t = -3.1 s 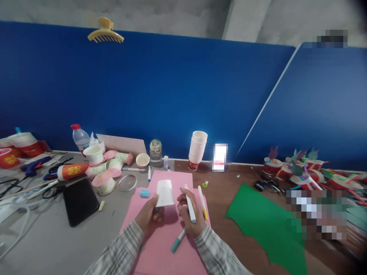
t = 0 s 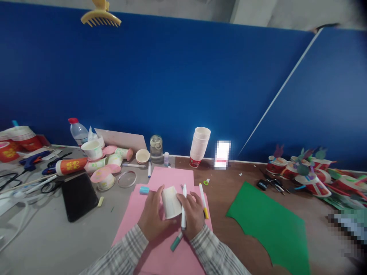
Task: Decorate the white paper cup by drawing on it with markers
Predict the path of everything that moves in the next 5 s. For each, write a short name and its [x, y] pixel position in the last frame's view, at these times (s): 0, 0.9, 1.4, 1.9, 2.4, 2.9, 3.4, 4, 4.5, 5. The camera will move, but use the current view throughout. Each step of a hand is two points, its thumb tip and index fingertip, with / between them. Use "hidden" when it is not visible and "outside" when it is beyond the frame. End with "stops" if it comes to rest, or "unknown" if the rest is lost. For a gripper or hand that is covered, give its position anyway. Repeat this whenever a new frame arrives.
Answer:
white paper cup: [171, 202] [167, 200] [166, 195] [166, 200] stops
white marker with gray tip: [184, 208] [194, 200] [197, 205] [203, 204] [196, 203] [191, 205] [187, 209] [190, 203] [202, 189] [192, 190]
white marker with green end: [180, 235] [180, 235] [180, 235] [180, 235] [180, 235] [180, 235] [180, 235] [180, 235] [180, 235] [185, 230]
gray marker cap: hidden hidden hidden [148, 194] [161, 204] [163, 212] [170, 218] [169, 214] [197, 182] [192, 179]
left hand: [173, 219]/[163, 186] [173, 211]/[162, 186] [165, 205]/[161, 184] [147, 196]/[149, 179] [160, 206]/[160, 201] [165, 214]/[168, 208] unknown
right hand: [183, 207]/[175, 195] [193, 195]/[184, 197] [189, 197]/[187, 190] [196, 197]/[190, 189] [194, 198]/[189, 203] [186, 202]/[183, 204] [179, 209]/[176, 214] [187, 200]/[180, 205] [198, 190]/[196, 181] [186, 217]/[178, 215]

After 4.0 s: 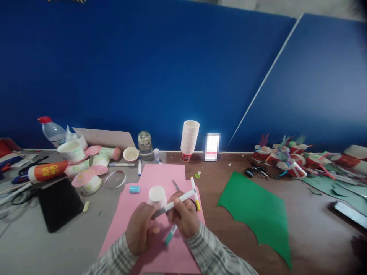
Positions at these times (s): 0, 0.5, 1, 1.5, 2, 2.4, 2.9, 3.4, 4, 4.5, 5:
white marker with gray tip: [178, 200] [193, 183] [182, 186] stops
white marker with green end: [173, 230] [173, 230] [174, 228] [171, 213] [175, 217] [171, 222] [156, 240] [144, 245] [150, 220] [158, 228] [131, 226]
teal green marker cap: [168, 239] [168, 239] [168, 240] [166, 206] [172, 192] [169, 198] [153, 220] [146, 228] [146, 214] [143, 220] [139, 195]
gray marker cap: [159, 212] [188, 176] [183, 174] stops
left hand: [157, 224]/[159, 204] [163, 210]/[151, 182] [161, 206]/[150, 182] [158, 201]/[147, 181] [160, 206]/[153, 183] [157, 216]/[154, 194] [151, 217]/[158, 219] [145, 234]/[152, 237] [143, 216]/[149, 219] [142, 221]/[146, 225] [136, 192]/[143, 191]
right hand: [178, 195]/[172, 201] [190, 184]/[188, 175] [179, 212]/[171, 211] [173, 212]/[166, 211] [174, 199]/[170, 197] [171, 207]/[166, 206] [158, 227]/[152, 238] [155, 245]/[144, 263] [151, 228]/[143, 246] [151, 233]/[143, 257] [189, 182]/[185, 186]

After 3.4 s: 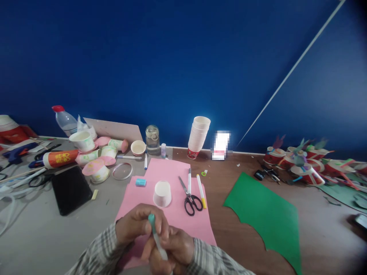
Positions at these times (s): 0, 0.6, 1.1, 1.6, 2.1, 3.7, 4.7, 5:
white marker with green end: [159, 244] [165, 215] [175, 224] [141, 221] [166, 229] hidden [195, 210] hidden
teal green marker cap: [152, 222] [152, 207] [151, 213] [146, 189] [157, 210] [106, 174] hidden hidden
left hand: [151, 228]/[159, 231] [149, 209]/[155, 213] [148, 215]/[152, 218] [142, 185]/[149, 185] unknown
right hand: [161, 240]/[149, 256] [157, 222]/[148, 239] [157, 227]/[149, 251] [196, 179]/[191, 183] [159, 225]/[144, 241] [187, 195]/[169, 220] [199, 192]/[189, 175] [191, 200]/[189, 185]

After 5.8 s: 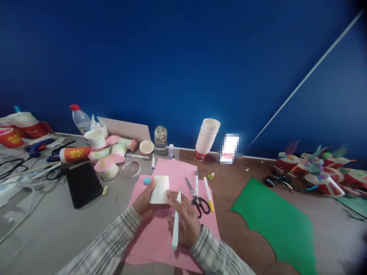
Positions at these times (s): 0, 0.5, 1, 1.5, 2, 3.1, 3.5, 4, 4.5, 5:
white marker with green end: [177, 220] [190, 209] [188, 212] [186, 212] [188, 210] [189, 212] [186, 218] stops
left hand: [151, 178]/[167, 181] [157, 180]/[167, 186] [159, 182]/[165, 191] [160, 183]/[165, 191] [159, 183]/[165, 191] [159, 183]/[167, 190] [158, 182]/[167, 187] stops
right hand: [170, 217]/[169, 201] [182, 204]/[177, 204] [177, 207]/[175, 209] [175, 208]/[173, 210] [178, 206]/[176, 206] [178, 207]/[176, 205] [173, 212]/[173, 207] stops

